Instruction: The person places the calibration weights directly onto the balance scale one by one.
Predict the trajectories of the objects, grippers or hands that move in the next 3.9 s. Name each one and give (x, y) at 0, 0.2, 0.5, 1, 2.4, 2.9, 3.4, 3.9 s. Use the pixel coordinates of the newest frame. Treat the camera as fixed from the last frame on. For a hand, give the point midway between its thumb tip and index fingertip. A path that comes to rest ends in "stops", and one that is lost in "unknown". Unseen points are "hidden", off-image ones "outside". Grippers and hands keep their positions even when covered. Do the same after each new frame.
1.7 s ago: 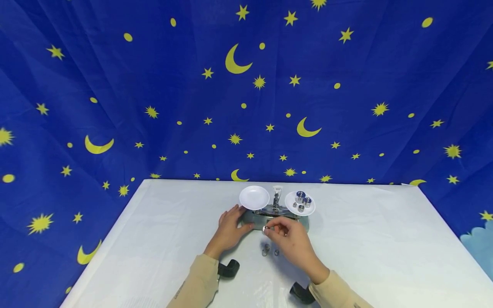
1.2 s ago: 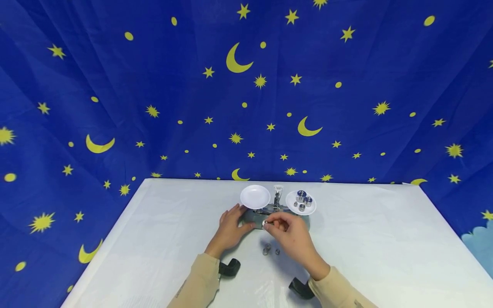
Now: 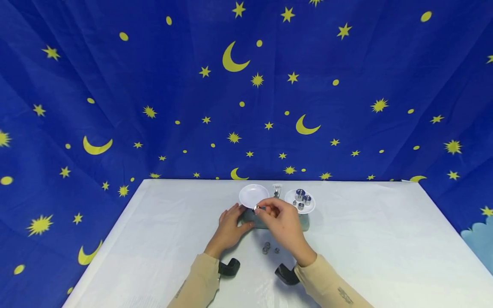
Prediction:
large steel calibration weight: (257, 208) (255, 205) (252, 203) (250, 198) (247, 191) stops
right hand: (255, 210) (253, 208) (251, 204) (248, 199) (243, 190) stops

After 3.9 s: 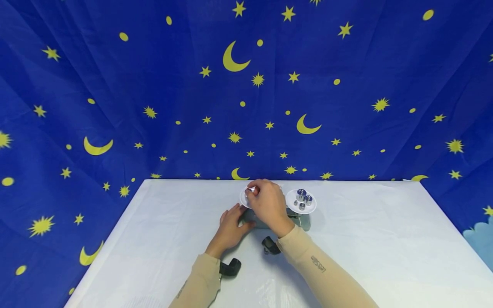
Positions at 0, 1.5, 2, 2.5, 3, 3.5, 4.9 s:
right hand: (246, 190) (258, 213) (262, 225) (262, 234) (263, 242) (263, 249) (263, 251)

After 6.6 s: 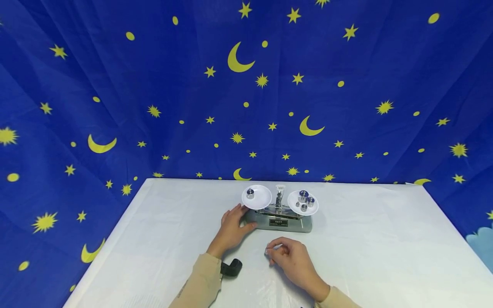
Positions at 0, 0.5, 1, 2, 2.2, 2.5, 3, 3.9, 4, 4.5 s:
small steel calibration weight: (267, 252) (268, 250) (269, 244) (265, 232) (264, 230) (263, 226) (260, 220) (255, 210) (255, 209) (253, 205)
right hand: (265, 251) (267, 250) (267, 244) (263, 232) (262, 230) (261, 227) (258, 221) (254, 211) (254, 210) (252, 206)

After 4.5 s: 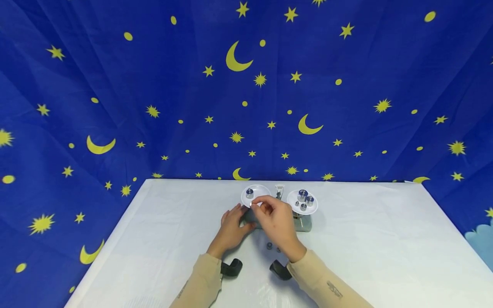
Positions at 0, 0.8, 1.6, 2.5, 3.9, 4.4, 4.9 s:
right hand: (251, 205) (250, 200) (249, 199) (248, 199) (256, 214) (262, 224) (264, 231)

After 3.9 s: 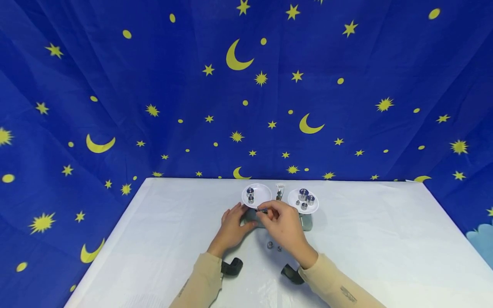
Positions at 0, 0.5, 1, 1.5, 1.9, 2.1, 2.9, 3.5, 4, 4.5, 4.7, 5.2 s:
right hand: (256, 213) (262, 223) (265, 230) (267, 236) (267, 239) (267, 240) stops

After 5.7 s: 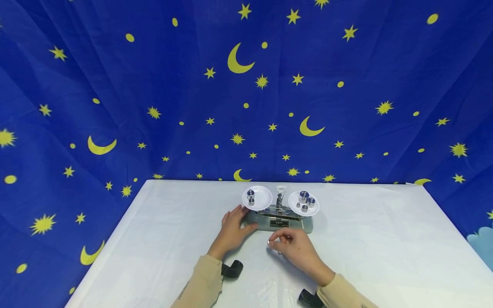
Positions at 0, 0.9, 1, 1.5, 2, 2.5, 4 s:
small steel calibration weight: (270, 242) (269, 234) (268, 232) (266, 224) (263, 215) (261, 209) (258, 202)
right hand: (268, 244) (267, 235) (267, 234) (265, 226) (262, 217) (260, 210) (256, 203)

